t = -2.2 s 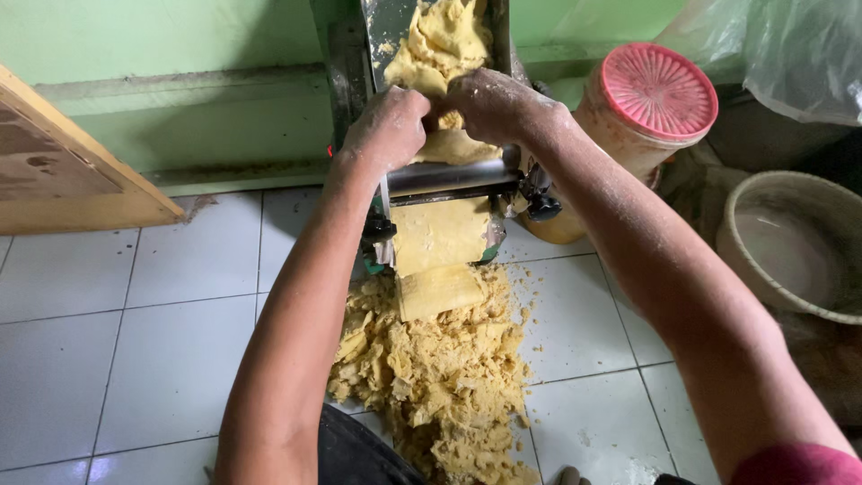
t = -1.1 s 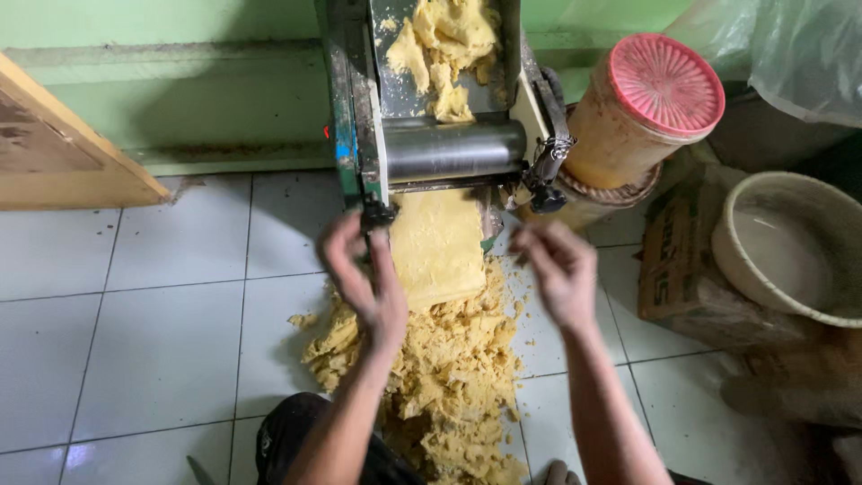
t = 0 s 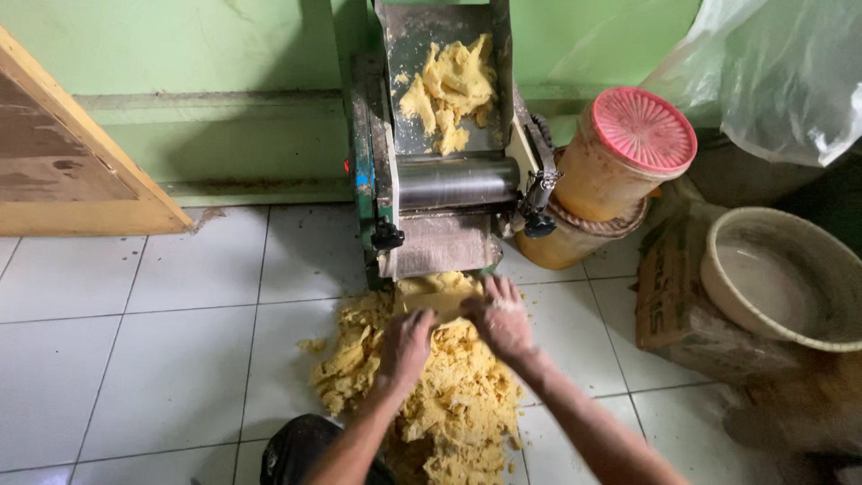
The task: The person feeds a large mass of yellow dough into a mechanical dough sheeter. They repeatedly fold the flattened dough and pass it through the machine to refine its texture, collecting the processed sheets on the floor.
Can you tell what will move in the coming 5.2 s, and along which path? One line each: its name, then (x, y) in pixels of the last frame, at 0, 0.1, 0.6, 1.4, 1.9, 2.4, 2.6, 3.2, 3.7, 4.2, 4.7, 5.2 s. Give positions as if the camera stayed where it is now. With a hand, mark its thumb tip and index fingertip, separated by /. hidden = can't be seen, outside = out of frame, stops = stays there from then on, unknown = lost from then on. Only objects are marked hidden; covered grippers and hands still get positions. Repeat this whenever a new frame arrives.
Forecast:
flattened yellow dough sheet: (439, 299) (452, 303) (464, 224) (459, 224) (454, 221) (458, 212) (457, 215) (459, 215) (455, 226) stops
ragged yellow dough clump: (451, 88) (451, 88) (451, 88) (462, 77) (460, 86) (463, 119) (463, 99) (460, 100) (464, 127) (463, 128) (465, 135) (463, 144)
left hand: (424, 318)/(432, 303) (433, 299)/(437, 282) (430, 149)/(435, 149) (430, 127)/(434, 100) (433, 137)/(427, 125) (435, 137)/(432, 82) (442, 137)/(426, 68) (451, 141)/(423, 80) (434, 140)/(435, 96) (432, 144)/(440, 101) (449, 145)/(460, 97) (448, 137)/(436, 143)
right hand: (462, 313)/(465, 304) (480, 295)/(477, 285) (488, 149)/(476, 138) (512, 114)/(492, 85) (518, 91)/(512, 89) (456, 106)/(455, 91) (472, 69)/(470, 71) (450, 71)/(456, 25) (449, 101)/(465, 99) (476, 160)/(461, 119) (461, 151)/(463, 128) (471, 150)/(476, 140)

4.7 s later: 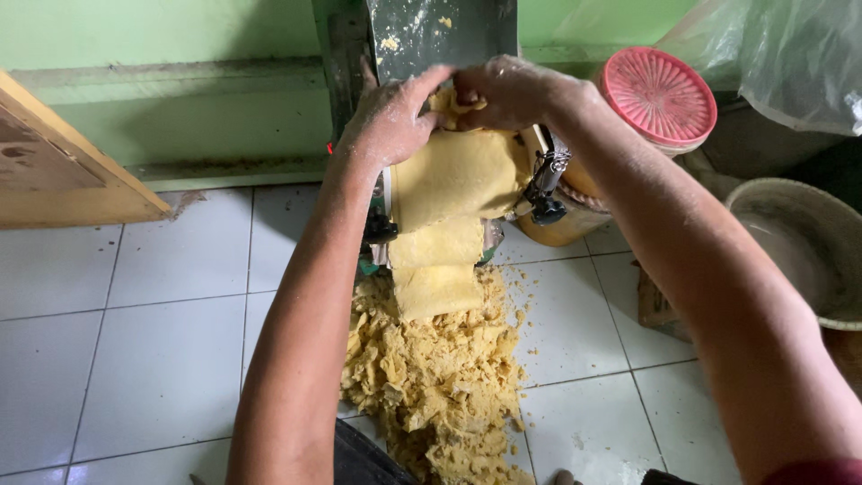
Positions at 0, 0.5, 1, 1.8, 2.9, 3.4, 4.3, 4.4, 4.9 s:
flattened yellow dough sheet: (447, 213) (448, 209) (459, 205) (426, 226) (430, 246) (429, 286) (469, 233) (469, 201) (432, 256)
left hand: (437, 118)/(449, 59) (436, 108)/(423, 115) (421, 72)/(411, 54) (405, 235)/(365, 227) (411, 253)/(399, 258) (408, 283)/(406, 283) (439, 224)/(449, 197) (430, 160)/(435, 139) (426, 252)/(428, 244)
right hand: (452, 124)/(453, 98) (463, 122)/(468, 111) (573, 277)/(570, 275) (501, 255)/(504, 243) (457, 245)/(475, 236) (462, 283)/(453, 283) (515, 230)/(507, 198) (520, 164)/(517, 135) (464, 279)/(464, 225)

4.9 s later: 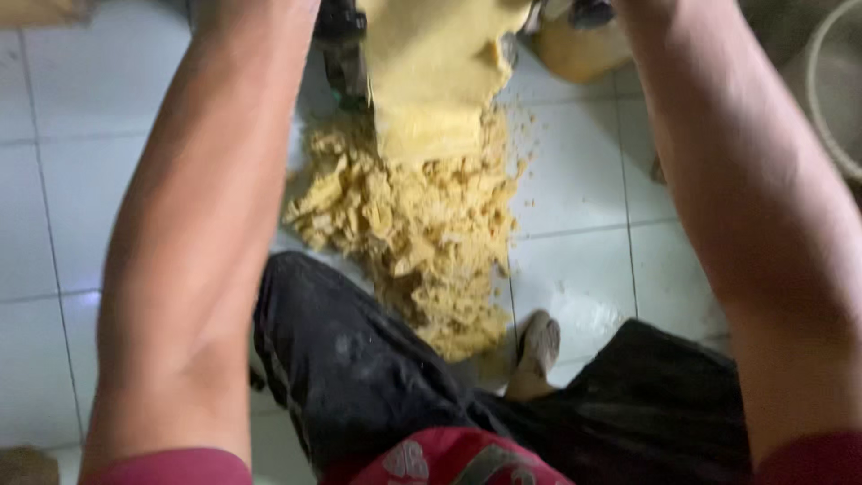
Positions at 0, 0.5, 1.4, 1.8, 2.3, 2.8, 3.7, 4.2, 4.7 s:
flattened yellow dough sheet: (438, 61) outside outside outside outside outside outside outside outside
large crumbly yellow dough clump: hidden (429, 253) outside outside outside outside outside outside outside
left hand: (429, 53)/(433, 38) (427, 272)/(402, 228) outside outside outside outside outside outside outside
right hand: (480, 98)/(489, 5) (442, 266)/(422, 226) outside outside outside outside outside outside outside

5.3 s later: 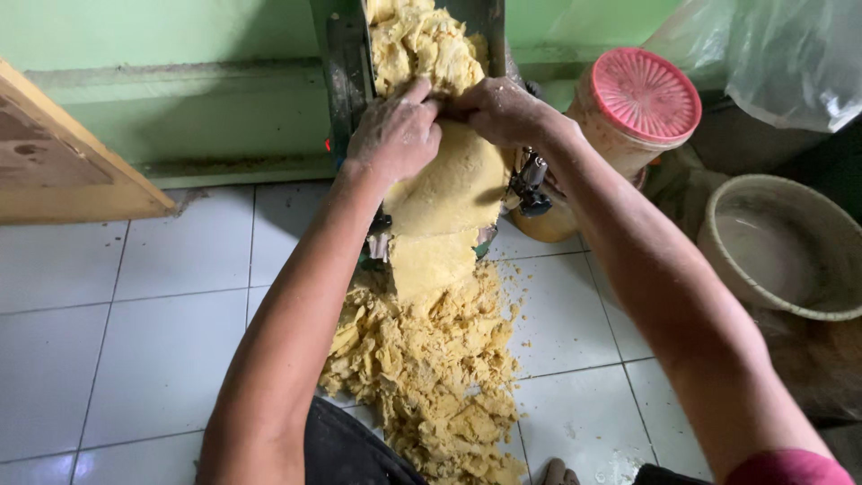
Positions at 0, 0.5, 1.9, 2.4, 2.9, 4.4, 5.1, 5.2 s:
flattened yellow dough sheet: (447, 205) (444, 205) (441, 237) (437, 245) (426, 257) (448, 265) (428, 228) (431, 222)
large crumbly yellow dough clump: (426, 48) (418, 45) (420, 48) (416, 57) (419, 72) (419, 72) (410, 39) (415, 44)
left hand: (430, 122)/(426, 120) (422, 123)/(434, 99) (433, 130)/(439, 128) (420, 100)/(431, 89) (398, 269)/(367, 257) (408, 186)/(429, 155) (407, 109)/(430, 72) (405, 118)/(421, 85)
right hand: (458, 115)/(440, 114) (454, 111)/(468, 63) (459, 114)/(434, 53) (464, 53)/(424, 25) (476, 274)/(493, 254) (486, 193)/(483, 165) (471, 103)/(443, 77) (470, 117)/(448, 122)

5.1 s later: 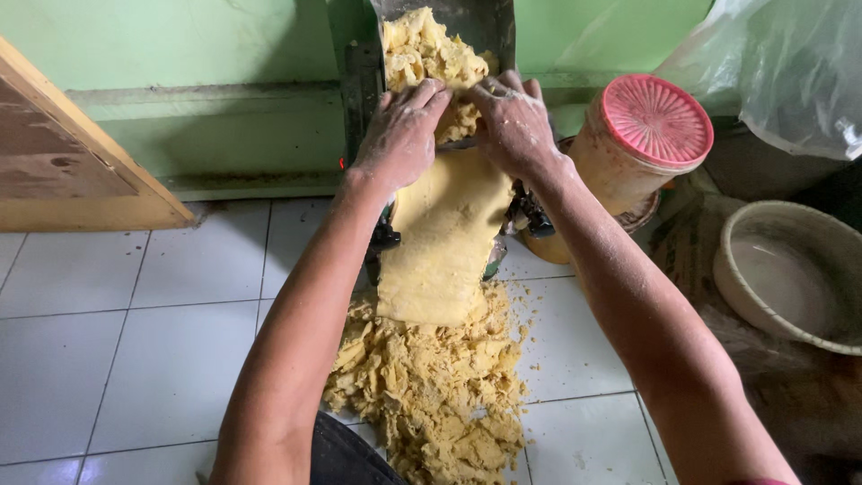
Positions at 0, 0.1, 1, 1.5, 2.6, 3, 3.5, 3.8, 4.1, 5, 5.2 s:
flattened yellow dough sheet: (442, 236) (444, 231) (450, 227) (447, 230) (457, 226) stops
large crumbly yellow dough clump: (431, 61) (435, 65) (440, 81) (435, 81) (438, 88) (434, 76) (436, 81) (445, 96) (439, 96) (446, 122) (450, 123)
left hand: (425, 125)/(448, 91) (422, 133)/(439, 103) (424, 145)/(430, 135) (424, 135)/(425, 127) (417, 131)/(417, 96) (415, 134)/(428, 110) (415, 133)/(421, 102) (412, 139)/(426, 111) (419, 138)/(436, 133) (417, 146)/(432, 131) (417, 136)/(428, 111)
right hand: (485, 121)/(460, 96) (484, 133)/(463, 138) (495, 138)/(468, 119) (461, 139)/(457, 127) (495, 131)/(486, 123) (451, 130)/(459, 94) (435, 129)/(426, 90) (467, 128)/(451, 97) (476, 106)/(469, 95) (452, 112)/(448, 88) (426, 86)/(421, 79)

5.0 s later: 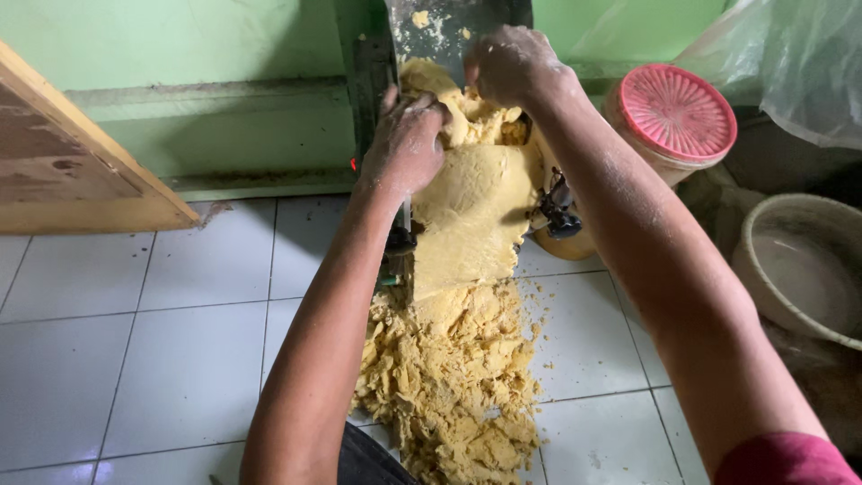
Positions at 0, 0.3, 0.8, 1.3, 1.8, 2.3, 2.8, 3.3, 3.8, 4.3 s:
flattened yellow dough sheet: (471, 218) (474, 218) (472, 217) (477, 212) (471, 218) (482, 236) (480, 239) (472, 197) (484, 212) (484, 212)
large crumbly yellow dough clump: (465, 115) (469, 115) (474, 99) (481, 107) (479, 106) (494, 121) (465, 139) hidden hidden hidden
small yellow dough lump: hidden hidden hidden hidden hidden hidden hidden hidden (485, 334) (474, 106)
left hand: (431, 138)/(446, 122) (431, 128)/(443, 101) (433, 140)/(454, 104) (450, 122)/(459, 92) (450, 125)/(452, 123) (446, 126)/(452, 86) (439, 128)/(446, 102) (447, 156)/(453, 155) (450, 117)/(464, 106) (452, 112)/(462, 67)
right hand: (467, 101)/(462, 75) (439, 74)/(434, 66) (516, 118)/(491, 86) (544, 111)/(545, 93) (478, 294)/(476, 286) (524, 319)/(524, 307) (506, 117)/(480, 109) (578, 227)/(570, 224) (481, 351)/(478, 338) (469, 136)/(468, 93)

